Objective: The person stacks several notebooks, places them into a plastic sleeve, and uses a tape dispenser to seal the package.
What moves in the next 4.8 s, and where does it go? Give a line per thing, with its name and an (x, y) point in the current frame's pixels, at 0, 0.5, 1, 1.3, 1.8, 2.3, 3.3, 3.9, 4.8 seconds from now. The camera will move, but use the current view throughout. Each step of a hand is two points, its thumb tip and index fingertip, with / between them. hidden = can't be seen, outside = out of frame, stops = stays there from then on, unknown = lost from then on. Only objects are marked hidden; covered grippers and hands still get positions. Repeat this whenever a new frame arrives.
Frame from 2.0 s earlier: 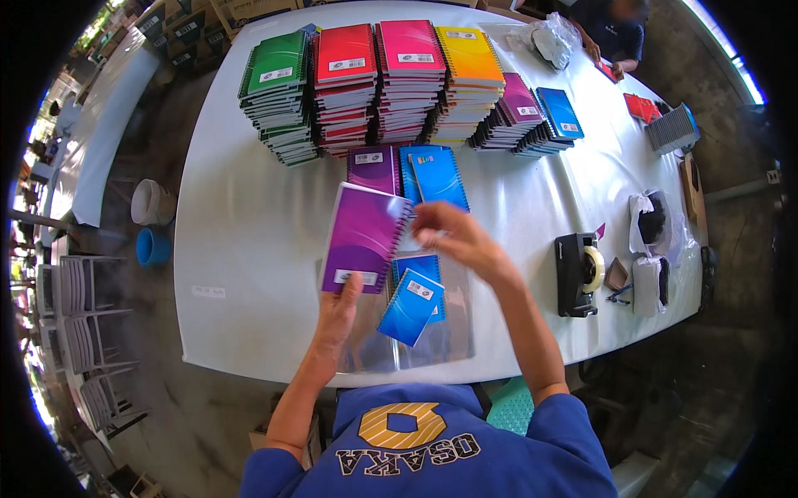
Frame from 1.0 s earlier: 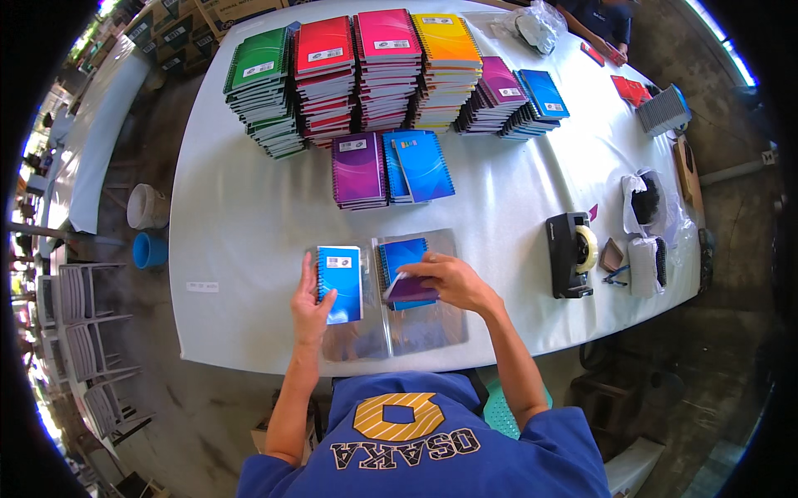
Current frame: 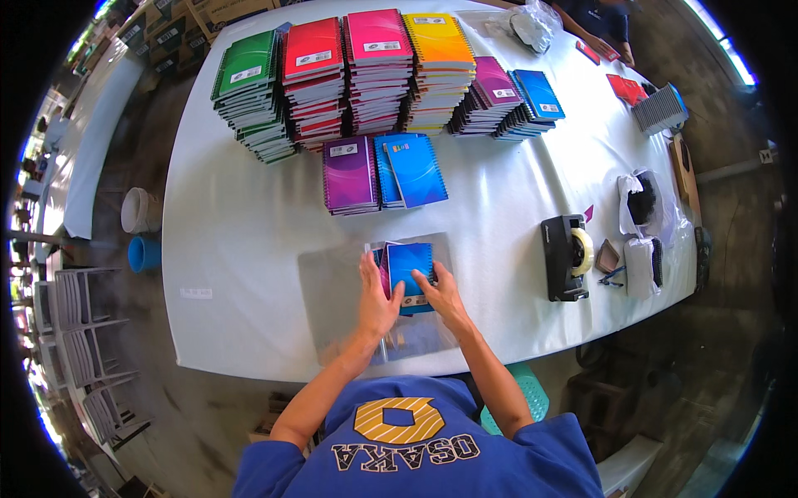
blue spiral notebook: (410, 273) (404, 296) hidden hidden hidden hidden hidden hidden hidden
small stack of spiral notebooks: (407, 280) (401, 291) (410, 303) (410, 295) (406, 300) (407, 299) (406, 297) (369, 302) (373, 302)
left hand: (405, 285)/(369, 252) (400, 305)/(363, 258) (402, 323)/(380, 268) (411, 314)/(375, 263) (387, 317)/(378, 277) (383, 297)/(361, 246) (395, 311)/(385, 247) (354, 292)/(340, 273) (329, 295)/(337, 286)
right hand: (416, 273)/(427, 264) (396, 292)/(410, 267) (405, 323)/(417, 275) (403, 319)/(418, 270) (403, 315)/(414, 276) (407, 310)/(414, 273) (407, 311)/(412, 270) (368, 295)/(384, 283) (447, 299)/(463, 297)

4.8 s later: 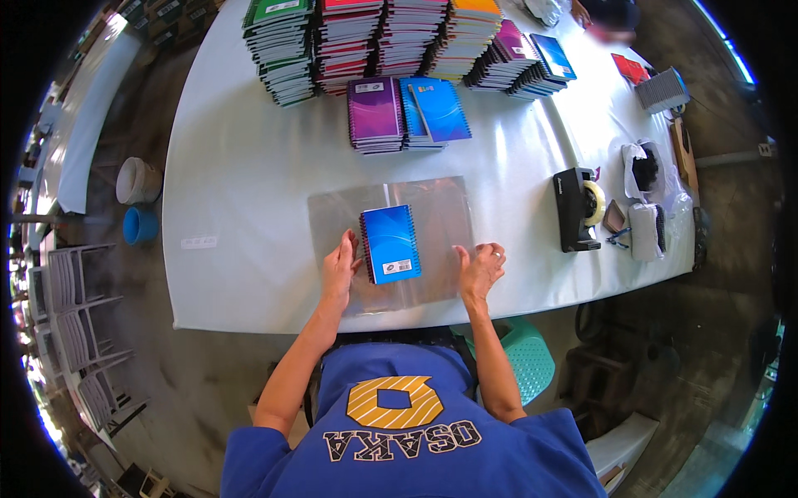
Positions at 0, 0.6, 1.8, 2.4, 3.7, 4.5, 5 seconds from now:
left hand: (343, 236)/(349, 230) (350, 256)/(353, 232) (372, 234)/(350, 216) (333, 250)/(319, 227) (379, 240)/(364, 220) (388, 247)/(362, 224) (384, 246)/(361, 225)
right hand: (462, 244)/(478, 243) (470, 255)/(475, 249) (428, 248)/(417, 237) (367, 274)/(380, 260) (422, 273)/(408, 249) (420, 270)/(403, 250) (417, 269)/(399, 250)

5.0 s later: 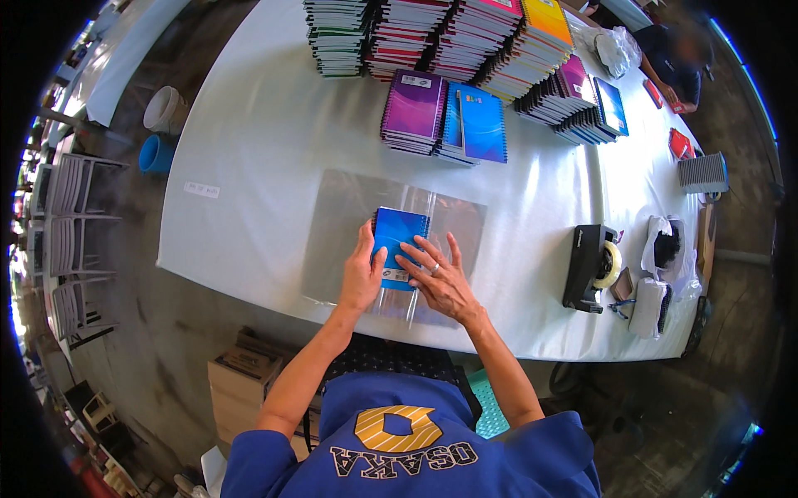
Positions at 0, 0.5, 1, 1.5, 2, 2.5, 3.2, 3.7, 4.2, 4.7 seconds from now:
clear plastic wrapping sheet: (397, 251) (394, 250) (380, 249) (398, 250) stops
left hand: (385, 248)/(367, 220) (372, 246)/(358, 220) (332, 262)/(328, 234) (373, 313)/(382, 280) (393, 251)/(373, 222) (360, 233)/(369, 189) (387, 246)/(411, 246) (395, 247)/(418, 248) stops
right hand: (411, 281)/(399, 257) (425, 272)/(399, 256) (419, 275)/(397, 257) (384, 259)/(389, 255) (385, 260)/(393, 263) (385, 260)/(390, 259) (416, 285)/(400, 267) (416, 289)/(391, 266) (428, 294)/(401, 271) (427, 293)/(397, 266)

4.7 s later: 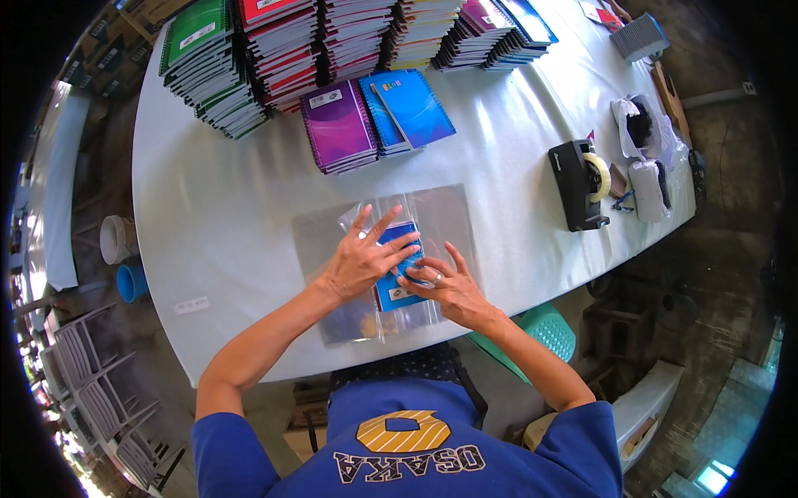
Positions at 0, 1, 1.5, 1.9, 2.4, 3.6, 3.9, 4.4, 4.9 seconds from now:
strip of clear tape: hidden (588, 206) (594, 241) (391, 270) (398, 263) hidden hidden hidden hidden
left hand: (391, 263)/(415, 249) (368, 264)/(404, 191) (374, 264)/(405, 189) (389, 261)/(421, 189) (397, 258)/(427, 192) unknown
right hand: (441, 290)/(401, 281) (590, 213)/(589, 216) (588, 243)/(594, 246) (393, 286)/(401, 272) (402, 268)/(414, 260) (397, 269)/(423, 255) (400, 272)/(420, 233) (403, 268)/(415, 230) (412, 287)/(424, 235)

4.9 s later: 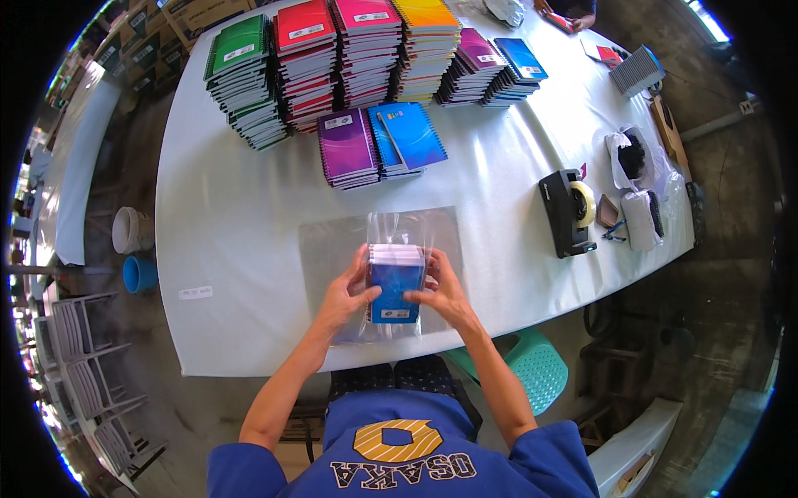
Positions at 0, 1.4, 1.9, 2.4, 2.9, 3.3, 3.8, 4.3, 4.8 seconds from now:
small stack of spiral notebooks: (395, 285) (437, 259) stops
clear plastic wrapping sheet: (397, 274) (438, 260) (433, 265) (439, 261) stops
left hand: (379, 287)/(365, 250) (396, 287)/(391, 246) (403, 291)/(422, 261) (419, 299)/(411, 249) (411, 284)/(437, 256) (410, 293)/(411, 258) (411, 293)/(410, 258) (411, 284)/(431, 257) (417, 279)/(432, 258)
right hand: (403, 297)/(419, 252) (476, 282)/(480, 255) (441, 293)/(446, 264) (447, 294)/(455, 263) (439, 293)/(441, 273) (450, 294)/(478, 261) (440, 292)/(446, 268) (448, 293)/(461, 268) (443, 277)/(447, 266)

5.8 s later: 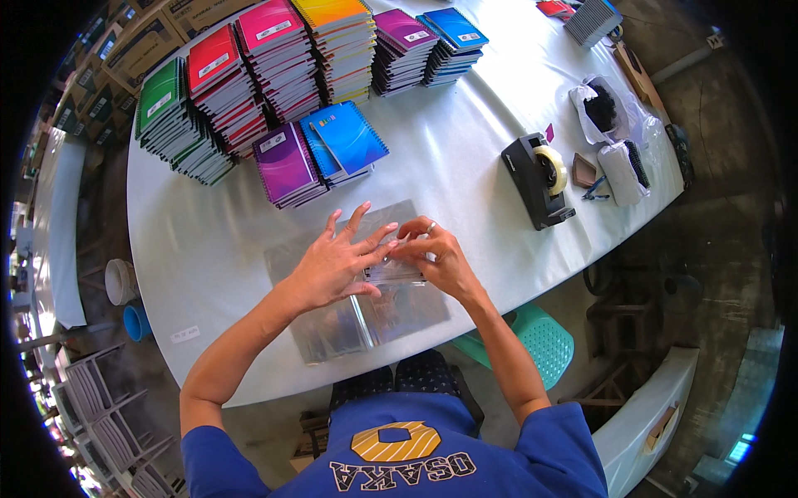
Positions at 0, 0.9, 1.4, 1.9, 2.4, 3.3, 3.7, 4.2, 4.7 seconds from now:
strip of clear tape: hidden (559, 196) (562, 217) (400, 271) (393, 275) hidden hidden hidden hidden
left hand: (374, 288)/(395, 245) (354, 286)/(377, 252) (377, 279)/(401, 247) (375, 279)/(396, 249) (396, 268)/(409, 230) (367, 282)/(339, 220) (356, 248)/(350, 212) (370, 298)/(373, 267) (368, 299)/(373, 267)
right hand: (415, 261)/(394, 254) (563, 209)/(557, 210) (580, 232)/(586, 232) (403, 273)/(401, 292) (395, 277)/(390, 292) (396, 284)/(403, 231) (427, 262)/(432, 264) (417, 300)/(417, 285) (417, 290)/(408, 256)

